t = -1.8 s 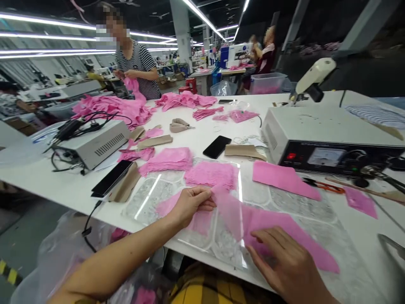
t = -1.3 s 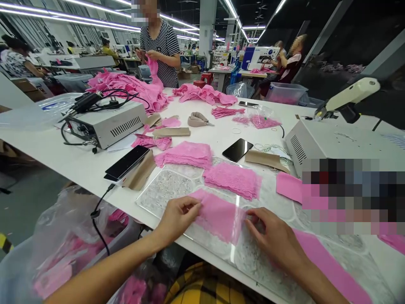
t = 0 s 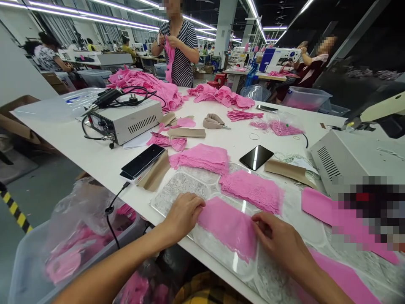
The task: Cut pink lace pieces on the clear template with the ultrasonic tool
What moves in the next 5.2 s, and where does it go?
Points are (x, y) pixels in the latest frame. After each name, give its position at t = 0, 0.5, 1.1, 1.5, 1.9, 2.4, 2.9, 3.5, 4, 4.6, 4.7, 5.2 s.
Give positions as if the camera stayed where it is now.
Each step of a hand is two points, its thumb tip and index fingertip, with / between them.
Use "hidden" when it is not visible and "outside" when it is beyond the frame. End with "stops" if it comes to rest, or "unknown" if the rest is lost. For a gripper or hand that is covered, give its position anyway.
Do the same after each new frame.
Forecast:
sheer pink lace piece: (228, 226) (225, 224) (224, 207) stops
left hand: (201, 207)/(204, 209) (197, 203)/(200, 207) (289, 270)/(306, 268) (293, 270)/(321, 267) (294, 264)/(322, 264) (297, 287)/(324, 269) outside/(319, 270) outside/(357, 292) outside outside outside outside
right hand: (255, 223)/(254, 226) (258, 253)/(245, 253) outside outside outside outside outside outside outside outside unknown

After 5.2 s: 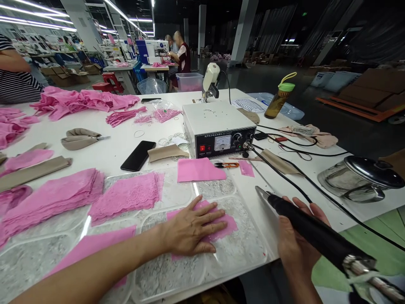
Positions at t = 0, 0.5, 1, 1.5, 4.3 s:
black handheld ultrasonic tool: (310, 229) (333, 241) (319, 238) (318, 237) hidden
left hand: (216, 254)/(228, 225) (218, 255)/(228, 225) (218, 255)/(228, 224) (218, 256)/(228, 224) outside/(125, 280)
right hand: (281, 212)/(308, 199) (339, 230)/(322, 222) (313, 232)/(300, 220) (305, 229)/(297, 222) unknown

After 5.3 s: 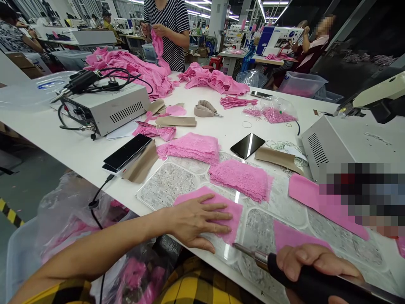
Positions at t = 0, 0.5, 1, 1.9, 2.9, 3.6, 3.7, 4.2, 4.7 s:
black handheld ultrasonic tool: hidden hidden (251, 235) (207, 211) (219, 202) (214, 198) (213, 198) (228, 195) (264, 196)
left hand: (215, 254)/(229, 233) (212, 243)/(226, 222) (164, 201)/(186, 203) (170, 202)/(188, 201) (164, 201)/(179, 204) (164, 200)/(179, 204) (164, 200)/(178, 204) (165, 198)/(179, 202) (171, 214)/(185, 206)

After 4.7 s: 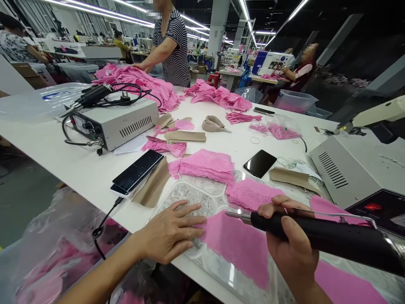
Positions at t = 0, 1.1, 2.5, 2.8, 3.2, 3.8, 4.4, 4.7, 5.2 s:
black handheld ultrasonic tool: (316, 235) (313, 229) (297, 232) (297, 233) (287, 233) (342, 244) (332, 237) (344, 240) (362, 249)
left hand: (192, 246)/(206, 235) (215, 233)/(224, 229) (189, 240)/(201, 234) (188, 242)/(202, 237) (188, 244)/(202, 238) (208, 228)/(223, 224) (215, 225)/(229, 221) stops
right hand: (281, 215)/(283, 208) (278, 210)/(280, 204) (267, 214)/(270, 213) (267, 215)/(270, 211) (253, 216)/(257, 215) (307, 221)/(310, 220) (295, 216)/(297, 217) (305, 217)/(307, 216) (317, 225)/(319, 225)

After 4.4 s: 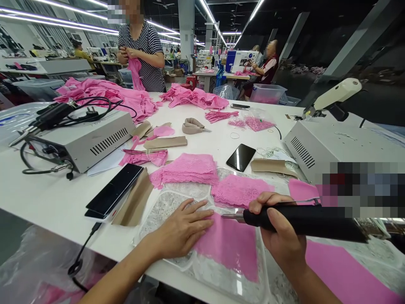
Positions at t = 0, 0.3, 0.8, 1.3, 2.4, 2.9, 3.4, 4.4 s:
black handheld ultrasonic tool: (301, 221) (309, 222) (324, 227) (385, 248) (388, 251) (385, 253) (393, 253) outside
left hand: (203, 231)/(217, 224) (201, 230)/(215, 223) (201, 230)/(216, 223) (213, 239)/(227, 233) (246, 247)/(259, 240) (249, 248)/(259, 243) (253, 253)/(259, 247) (249, 263)/(255, 253)
right hand: (269, 208)/(271, 207) (277, 207)/(279, 205) (288, 212)/(289, 212) (339, 227)/(338, 223) (343, 229)/(341, 223) (336, 230)/(336, 224) (339, 231)/(339, 227) (354, 246)/(348, 240)

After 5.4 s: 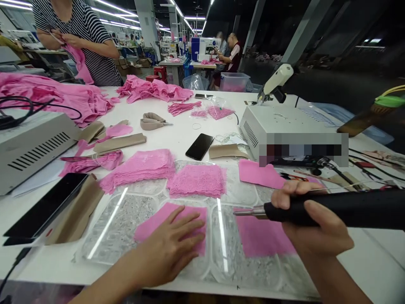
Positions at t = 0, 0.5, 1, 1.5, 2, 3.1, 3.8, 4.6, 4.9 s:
black handheld ultrasonic tool: (332, 209) (324, 197) (319, 198) (334, 199) (332, 205) (343, 213) (398, 212) (377, 214) (366, 212)
left hand: (196, 251)/(209, 238) (249, 253)/(251, 236) (248, 253)/(251, 238) (252, 267)/(255, 253) (255, 269)/(257, 254) (256, 275)/(260, 260) (247, 233)/(254, 221) (249, 233)/(253, 222) (246, 232)/(250, 220)
right hand: (302, 200)/(297, 196) (294, 191)/(291, 188) (289, 192)/(287, 190) (301, 196)/(298, 192) (303, 203)/(297, 199) (309, 214)/(305, 212) (354, 198)/(351, 196) (345, 203)/(346, 197) (337, 202)/(338, 199)

